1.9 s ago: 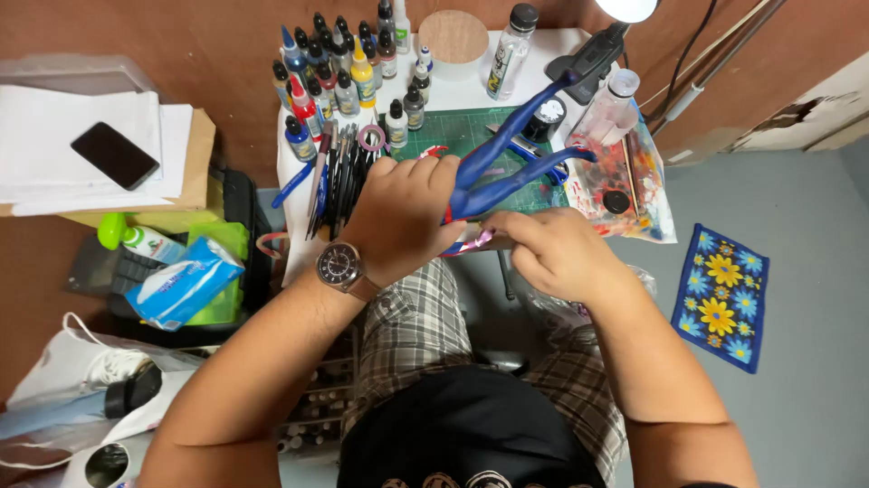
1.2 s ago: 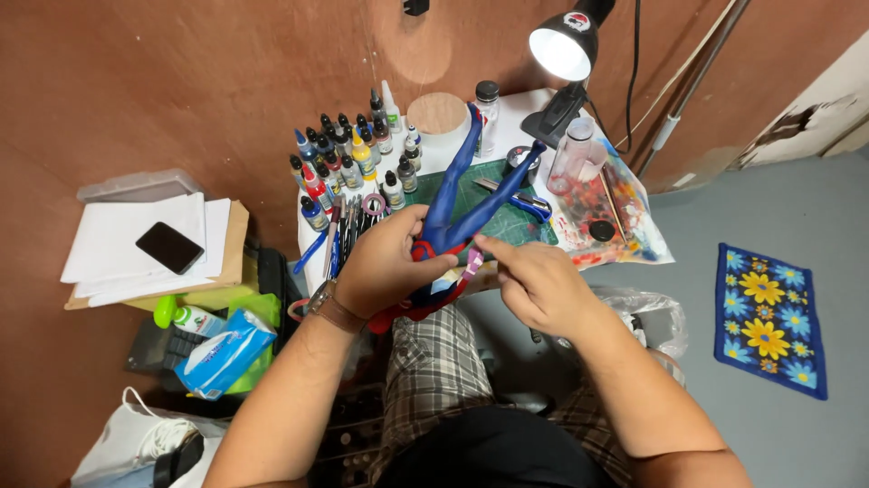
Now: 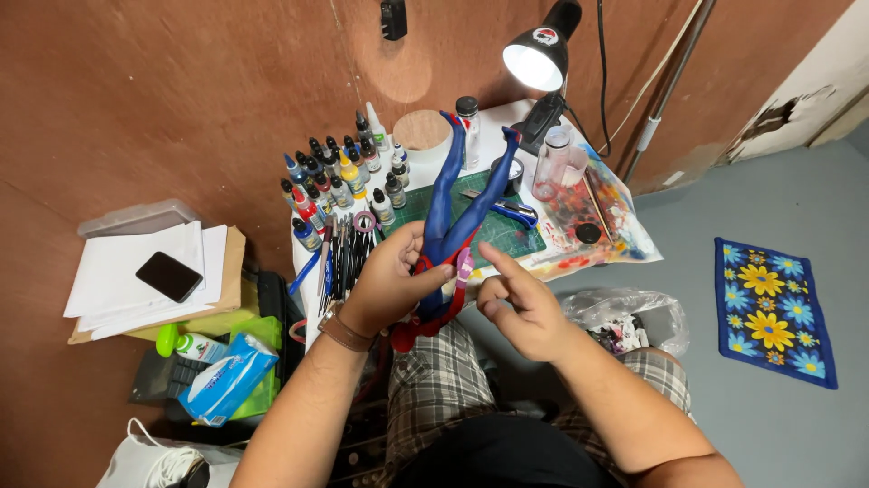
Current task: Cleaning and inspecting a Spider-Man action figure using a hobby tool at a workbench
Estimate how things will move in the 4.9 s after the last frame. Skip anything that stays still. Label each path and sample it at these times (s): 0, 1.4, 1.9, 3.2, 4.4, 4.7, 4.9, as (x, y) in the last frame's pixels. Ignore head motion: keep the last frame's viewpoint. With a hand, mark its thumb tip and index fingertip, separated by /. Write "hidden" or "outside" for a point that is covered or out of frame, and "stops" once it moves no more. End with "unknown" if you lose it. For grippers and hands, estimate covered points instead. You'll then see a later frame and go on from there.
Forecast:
Spider-Man action figure: (440, 255) (465, 277) (459, 266) (479, 268) (476, 274) (473, 273) (464, 269)
left hand: (458, 271)/(448, 223) (465, 279)/(452, 116) (450, 264)/(471, 238) (496, 291)/(486, 243) (509, 296)/(479, 232) (500, 293)/(470, 234) (483, 291)/(461, 231)
right hand: (490, 303)/(483, 245) (539, 385)/(531, 378) (537, 387)/(531, 379) (570, 323)/(529, 285) (521, 305)/(528, 282) (541, 290)/(545, 275) (541, 293)/(539, 274)

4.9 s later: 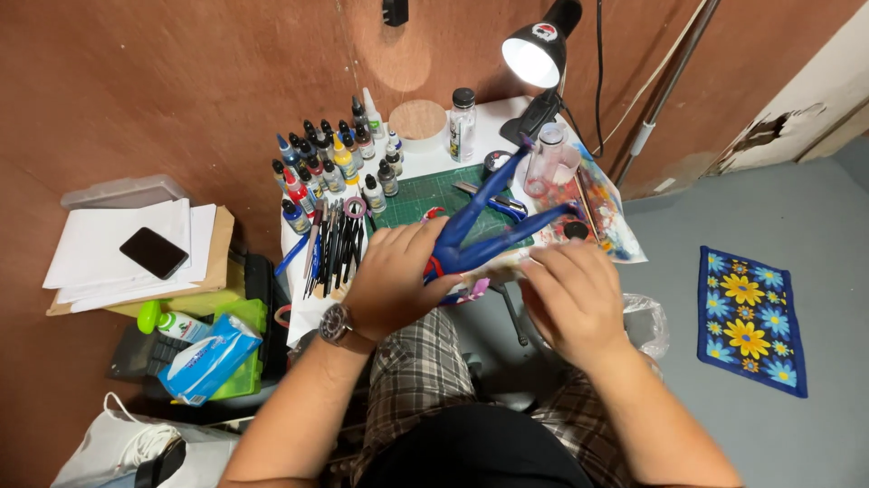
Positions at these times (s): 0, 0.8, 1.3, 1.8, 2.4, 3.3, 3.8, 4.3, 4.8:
Spider-Man action figure: (448, 255) (489, 201) (489, 206) (486, 205) (478, 198) (413, 122) (410, 120) (408, 132) (408, 132)
left hand: (466, 279)/(447, 218) (457, 245)/(458, 217) (447, 236)/(457, 224) (469, 236)/(472, 231) (452, 224)/(460, 218) (386, 132)/(396, 135) (385, 126)/(390, 130) (376, 134)/(372, 117) (417, 260)/(412, 249)
right hand: (521, 282)/(520, 263) (495, 251)/(509, 232) (485, 258)/(490, 242) (477, 269)/(476, 258) (463, 279)/(470, 249) (515, 352)/(513, 342) (525, 309)/(521, 298) (505, 214)/(509, 191) (522, 220)/(522, 201)

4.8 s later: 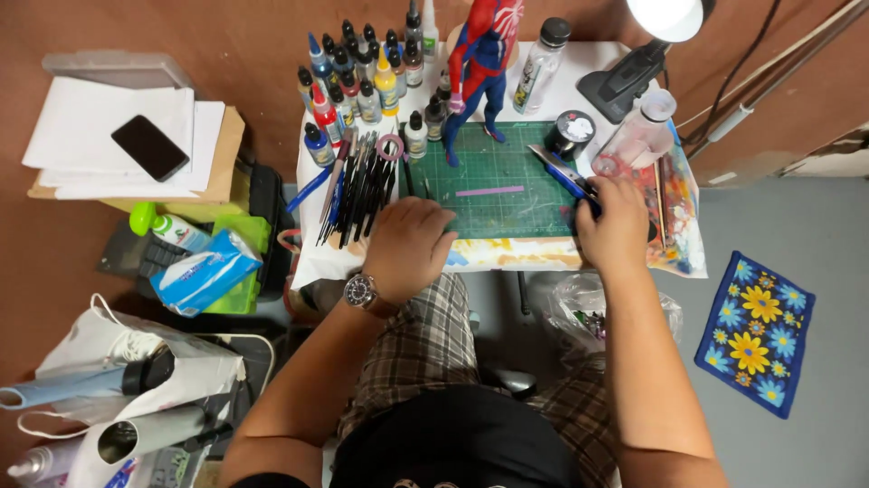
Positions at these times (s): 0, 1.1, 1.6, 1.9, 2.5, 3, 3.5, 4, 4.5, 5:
left hand: (456, 232)/(451, 217) (451, 195)/(446, 195) (444, 204)/(447, 201) (447, 205)/(450, 202) (444, 201)/(450, 203) (446, 209)/(452, 205) (450, 188)/(450, 194) (446, 203)/(450, 206) (451, 190)/(451, 197) (451, 183)/(449, 196)
right hand: (582, 204)/(589, 182) (525, 198)/(525, 189) (529, 195)/(533, 186) (531, 196)/(534, 189) stops

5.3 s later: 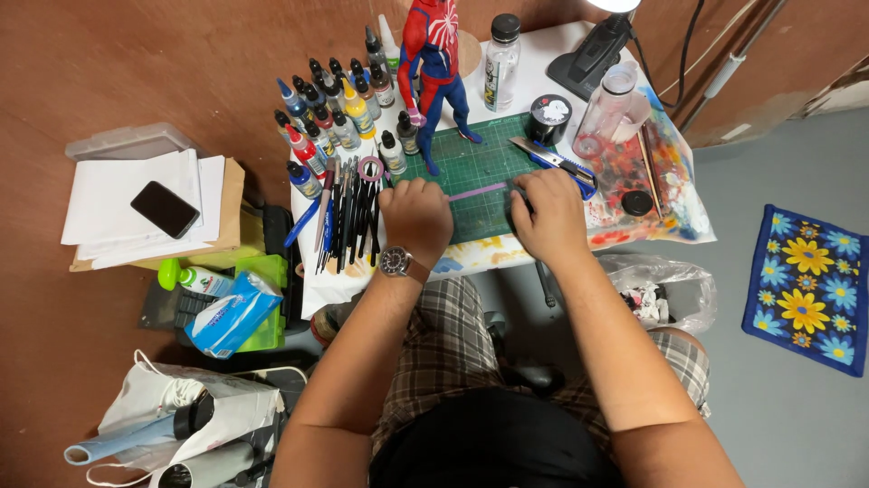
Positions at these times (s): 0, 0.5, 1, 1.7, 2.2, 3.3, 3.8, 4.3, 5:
short piece of purple masking tape: (454, 198) (452, 189) (396, 151) (404, 116) stops
left hand: (441, 198)/(434, 207) (439, 185)/(435, 195) (376, 151)/(378, 162) (382, 111)/(378, 128) (383, 106)/(379, 122) (387, 110)/(385, 115) stops
right hand: (512, 191)/(515, 185) (512, 192)/(515, 184) (500, 185)/(501, 181) (416, 117)/(417, 113) (418, 105)/(418, 115) stops

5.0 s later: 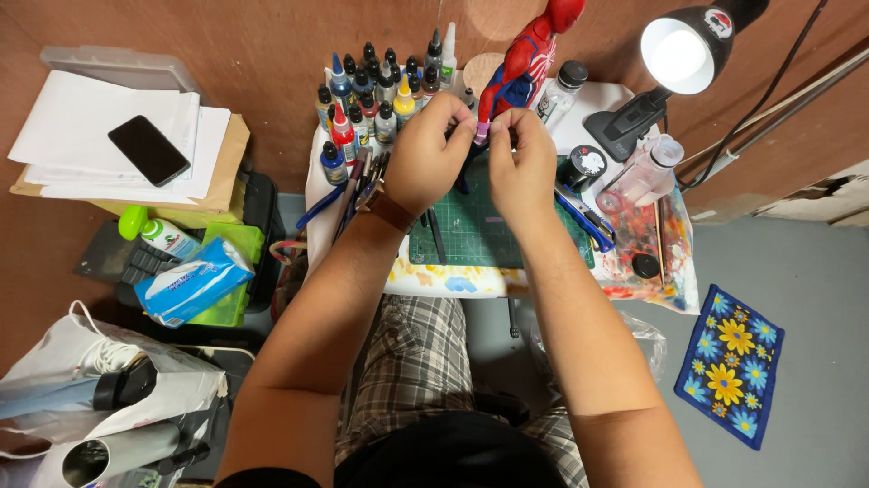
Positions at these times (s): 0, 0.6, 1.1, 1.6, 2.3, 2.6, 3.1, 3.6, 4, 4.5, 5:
left hand: (471, 122)/(469, 123) (468, 118)/(472, 122) (472, 121)/(482, 111) (475, 127)/(480, 116) (490, 122)/(476, 125) (487, 121)/(475, 126) (484, 135)/(480, 122) (483, 126)/(482, 130) (483, 131)/(481, 123) (451, 136)/(457, 138) (483, 397)/(456, 402)
right hand: (501, 122)/(496, 130) (498, 121)/(491, 125) (495, 130)/(492, 122) (487, 127)/(485, 126) (544, 155)/(536, 148) (569, 185)/(563, 178) (567, 201)/(564, 194) (565, 210)/(561, 203) (556, 224)/(553, 216) (559, 259)/(552, 258) (521, 400)/(534, 419)

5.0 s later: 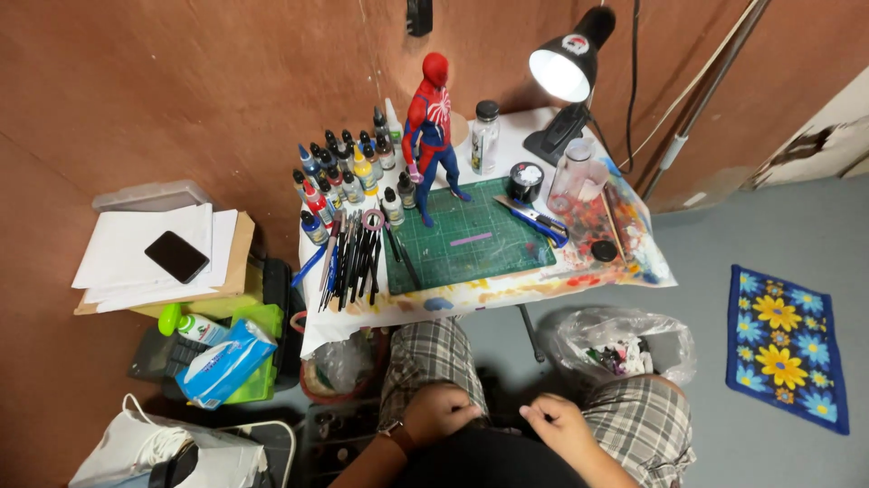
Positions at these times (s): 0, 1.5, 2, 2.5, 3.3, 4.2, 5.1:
left hand: (480, 409)/(457, 419) (465, 385)/(470, 380) (466, 379)/(472, 375) (461, 370)/(469, 369) stops
right hand: (522, 408)/(539, 424) (526, 391)/(518, 387) (479, 249)/(475, 246) (437, 239)/(437, 243) (434, 240)/(437, 244) (440, 241)/(443, 240) (454, 248)/(453, 240)

